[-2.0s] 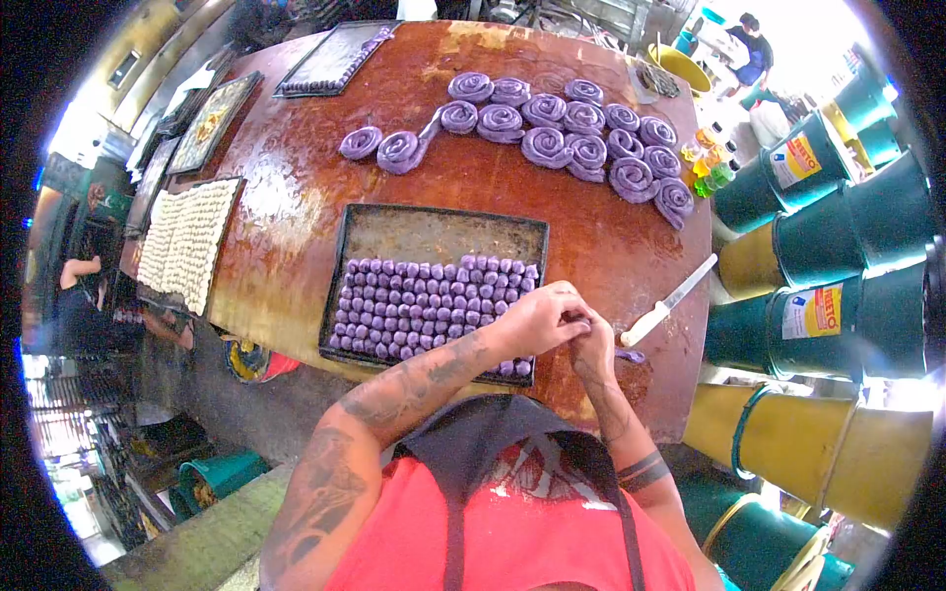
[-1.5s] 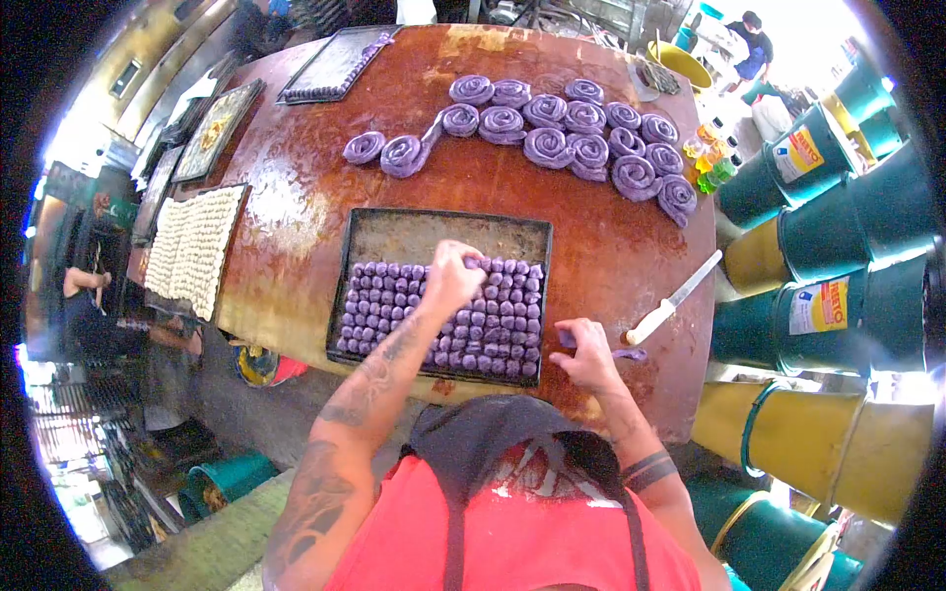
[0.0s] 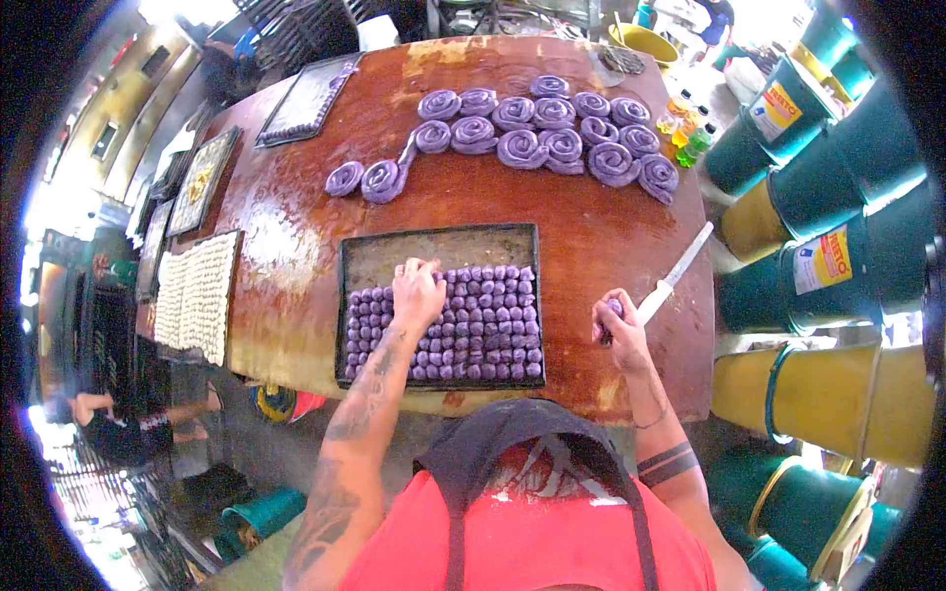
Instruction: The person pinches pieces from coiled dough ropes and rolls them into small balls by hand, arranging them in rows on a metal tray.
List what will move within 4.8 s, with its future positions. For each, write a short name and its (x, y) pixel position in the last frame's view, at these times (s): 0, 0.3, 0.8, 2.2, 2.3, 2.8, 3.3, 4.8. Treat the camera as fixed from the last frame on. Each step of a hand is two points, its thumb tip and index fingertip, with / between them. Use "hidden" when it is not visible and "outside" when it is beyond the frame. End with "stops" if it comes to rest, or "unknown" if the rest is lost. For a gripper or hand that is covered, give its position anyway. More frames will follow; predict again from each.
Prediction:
short purple dough rope: (610, 316) (588, 315) (564, 324) (516, 381) (539, 357) (568, 325) (662, 319) (582, 341)
left hand: (441, 276)/(434, 264) (557, 313)/(561, 299) (552, 325)/(552, 319) (442, 310)/(438, 294) (445, 309)/(442, 293) (455, 315)/(453, 302) (477, 333)/(477, 321) (414, 278)/(407, 268)
right hand: (593, 307)/(597, 309) (571, 312)/(582, 325) (554, 332)/(561, 324) (460, 528)/(450, 494) (496, 479)/(488, 438) (573, 332)/(567, 319) (681, 287)/(673, 296) (580, 338)/(577, 330)

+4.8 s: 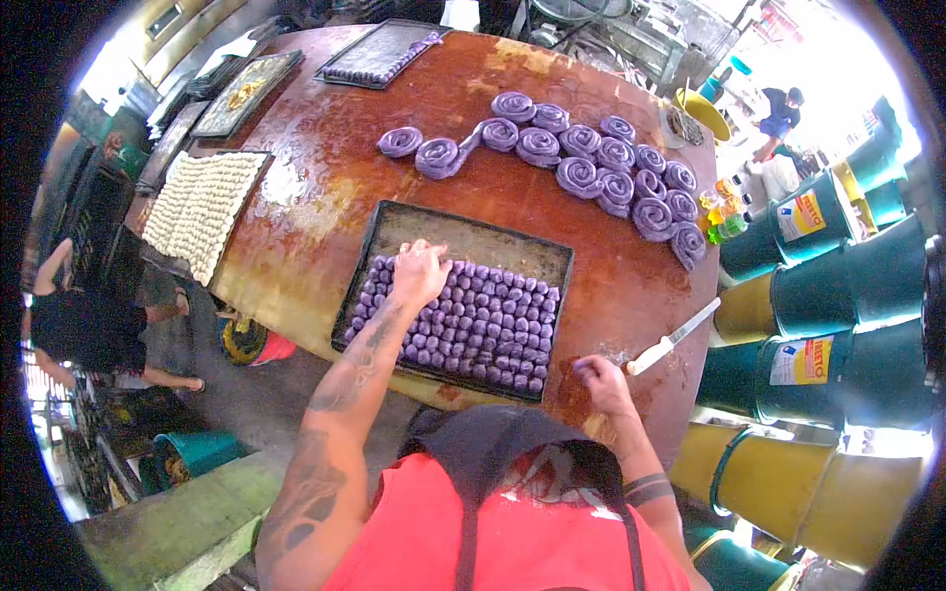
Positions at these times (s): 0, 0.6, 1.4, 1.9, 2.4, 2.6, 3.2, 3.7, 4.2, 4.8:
short purple dough rope: (584, 371) (591, 341) (580, 368) (605, 343) (559, 337) (633, 348) (435, 250) hidden hidden hidden
left hand: (445, 263)/(440, 251) (587, 341)/(593, 328) (424, 242)/(423, 241) (549, 310)/(554, 299) (551, 337)/(553, 333) (439, 257)/(438, 251) (390, 305)/(389, 293) (375, 322)/(377, 310) (412, 238)/(416, 223) (390, 248)/(393, 243)
right hand: (583, 368)/(582, 360) (585, 350)/(596, 337) (580, 374)/(580, 356) (587, 341)/(594, 350) (563, 342)/(570, 337) (640, 330)/(633, 338) (437, 259)/(436, 248) (457, 233)/(465, 220) (564, 245)/(566, 242) (454, 162)/(464, 172)

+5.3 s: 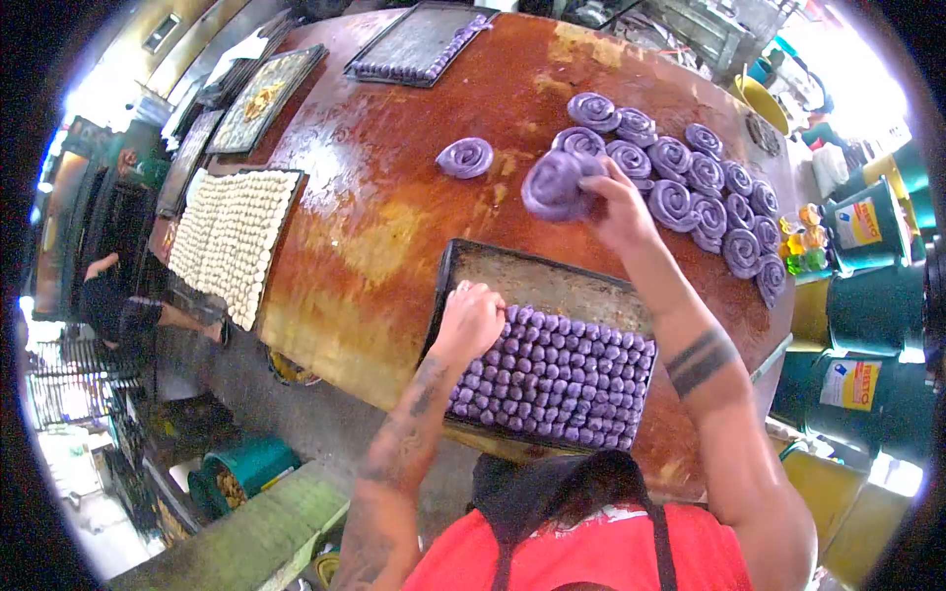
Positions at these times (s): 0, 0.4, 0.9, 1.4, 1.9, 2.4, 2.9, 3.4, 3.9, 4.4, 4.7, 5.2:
coiled purple dough rope: (559, 186) (754, 385) (813, 498) (741, 425) (724, 402) (722, 407) (728, 414) (716, 402) (736, 408) (734, 410) (725, 405) (734, 400)
left hand: (499, 310)/(498, 297) (524, 358)/(523, 341) (608, 402)/(611, 385) (698, 438)/(709, 423) (631, 385)/(629, 378) (482, 301)/(478, 285) (671, 401)/(670, 387) (472, 296)/(472, 284) (588, 336)/(591, 321) (670, 405)/(668, 395) (643, 346)/(644, 334) (689, 374)/(698, 360)
right hand: (584, 180)/(589, 166) (762, 365)/(770, 360) (859, 517)/(860, 497) (673, 414)/(679, 415) (667, 411)/(673, 400) (703, 398)/(698, 405) (670, 408)/(677, 395) (652, 413)/(659, 394) (706, 415)/(711, 417) (674, 414)/(681, 408) (651, 415)/(661, 404) (692, 404)/(692, 409)

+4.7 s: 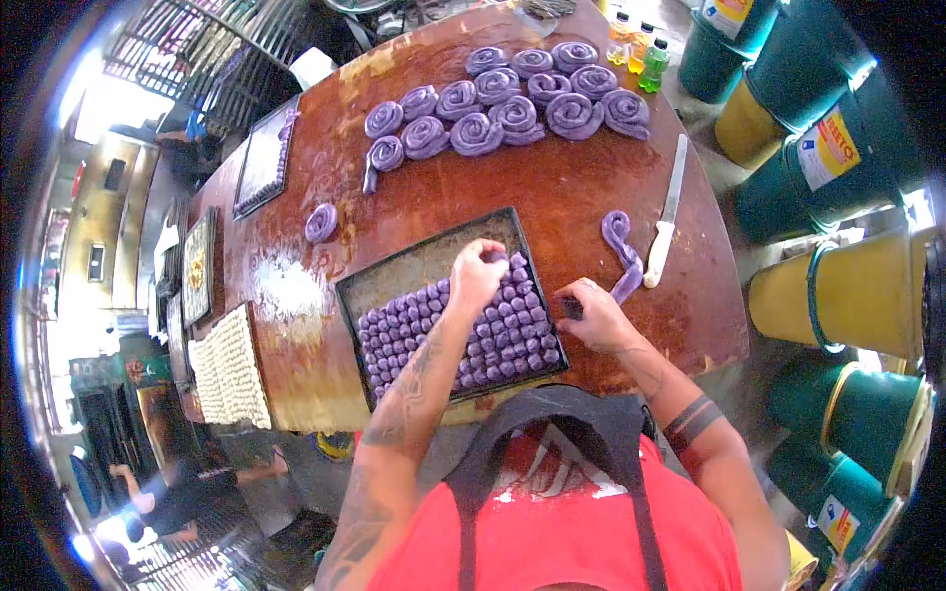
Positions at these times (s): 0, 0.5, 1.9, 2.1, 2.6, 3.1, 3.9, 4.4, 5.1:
coiled purple dough rope: (624, 259) (621, 247) (622, 244) (622, 247) (621, 252) (622, 252) (620, 254) (647, 270) (640, 261)
small purple dough ball: hidden hidden hidden (569, 275) (491, 217) (504, 226) stops
left hand: (502, 262)/(499, 252) (551, 257)/(552, 238) (597, 272)/(603, 259) (579, 275)/(579, 266) (497, 215)/(491, 205) (511, 262)/(507, 254) (541, 321)/(534, 313) (559, 324)/(555, 318) (550, 292)/(548, 283)
right hand: (562, 316)/(563, 299) (592, 280)/(598, 284) (588, 276)/(583, 270) (586, 284)/(581, 270) (579, 320)/(576, 294) (580, 317)/(576, 292) (585, 308)/(582, 296) (641, 279)/(650, 289) (578, 306)/(580, 293)

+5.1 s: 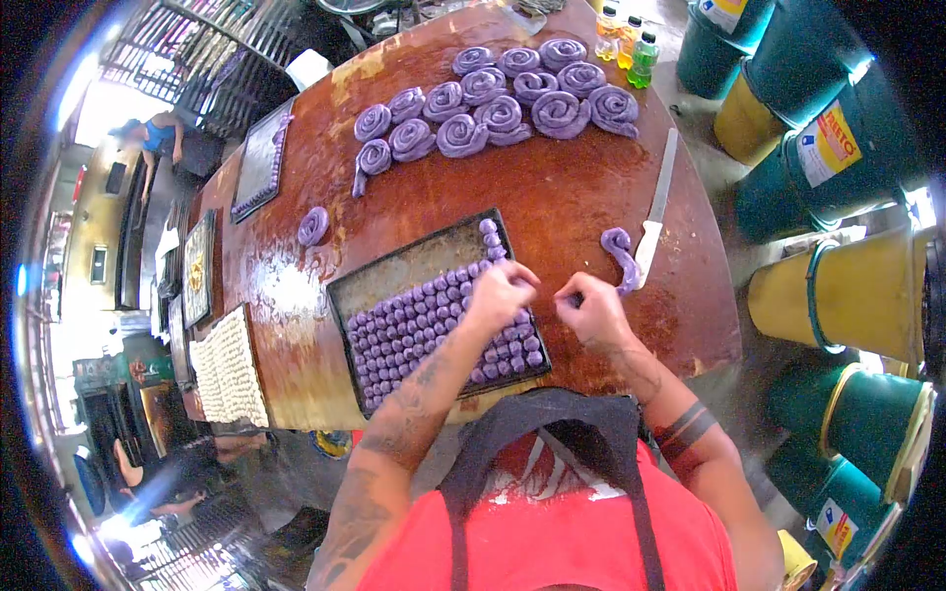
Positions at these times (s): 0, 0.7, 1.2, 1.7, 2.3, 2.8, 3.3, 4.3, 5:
coiled purple dough rope: (624, 263) (621, 267) (622, 268) (621, 270) (619, 272) (612, 264) stops
left hand: (532, 294)/(531, 285) (486, 228)/(480, 221) (503, 278)/(495, 270) (511, 302)/(503, 293) (532, 350)/(525, 341) (566, 304)/(565, 291) (552, 305)/(545, 299) (571, 296)/(572, 283) (476, 240)/(471, 235)
right hand: (560, 308)/(562, 296) (558, 335)/(553, 297) (558, 335)/(554, 298) (560, 335)/(554, 297) (561, 310)/(561, 305) (575, 304)/(582, 301) (552, 312)/(552, 298) (565, 293)/(561, 286) (554, 308)/(555, 298)

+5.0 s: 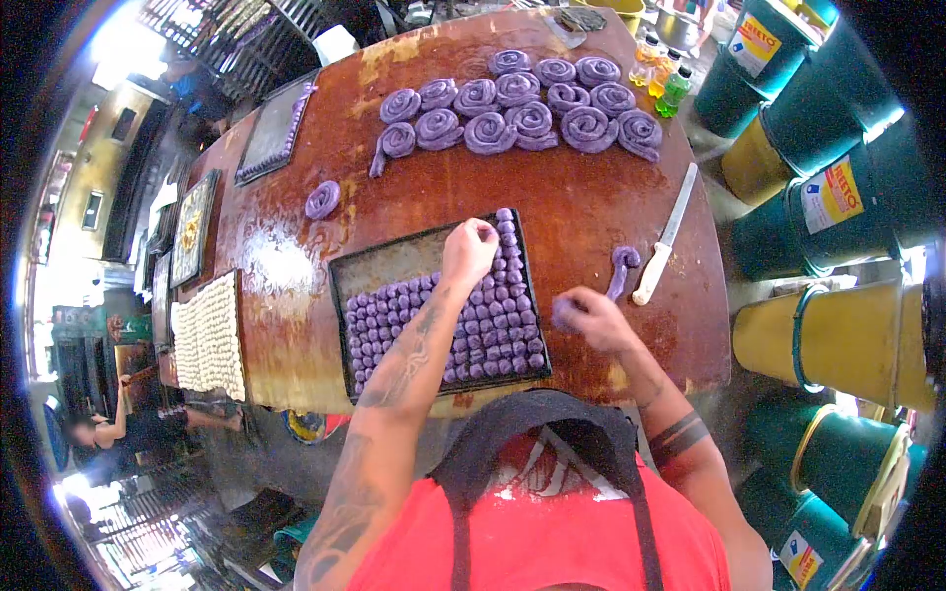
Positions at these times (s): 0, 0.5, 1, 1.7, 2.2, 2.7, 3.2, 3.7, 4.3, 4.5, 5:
left hand: (492, 237)/(488, 231) (595, 296)/(597, 284) (521, 277)/(523, 271) (567, 269)/(571, 256) (563, 295)/(565, 288) (494, 217)/(482, 209) (587, 303)/(589, 287) (488, 268)/(484, 261) (529, 252)/(527, 240) (590, 302)/(591, 288) (488, 269)/(485, 258)
right hand: (562, 314)/(563, 304) (575, 299)/(575, 290) (563, 316)/(569, 302) (580, 291)/(589, 293) (564, 303)/(568, 288) (587, 281)/(581, 287) (570, 306)/(573, 298) (559, 325)/(563, 314) (583, 297)/(588, 300) (574, 300)/(569, 283) (566, 316)/(567, 301)

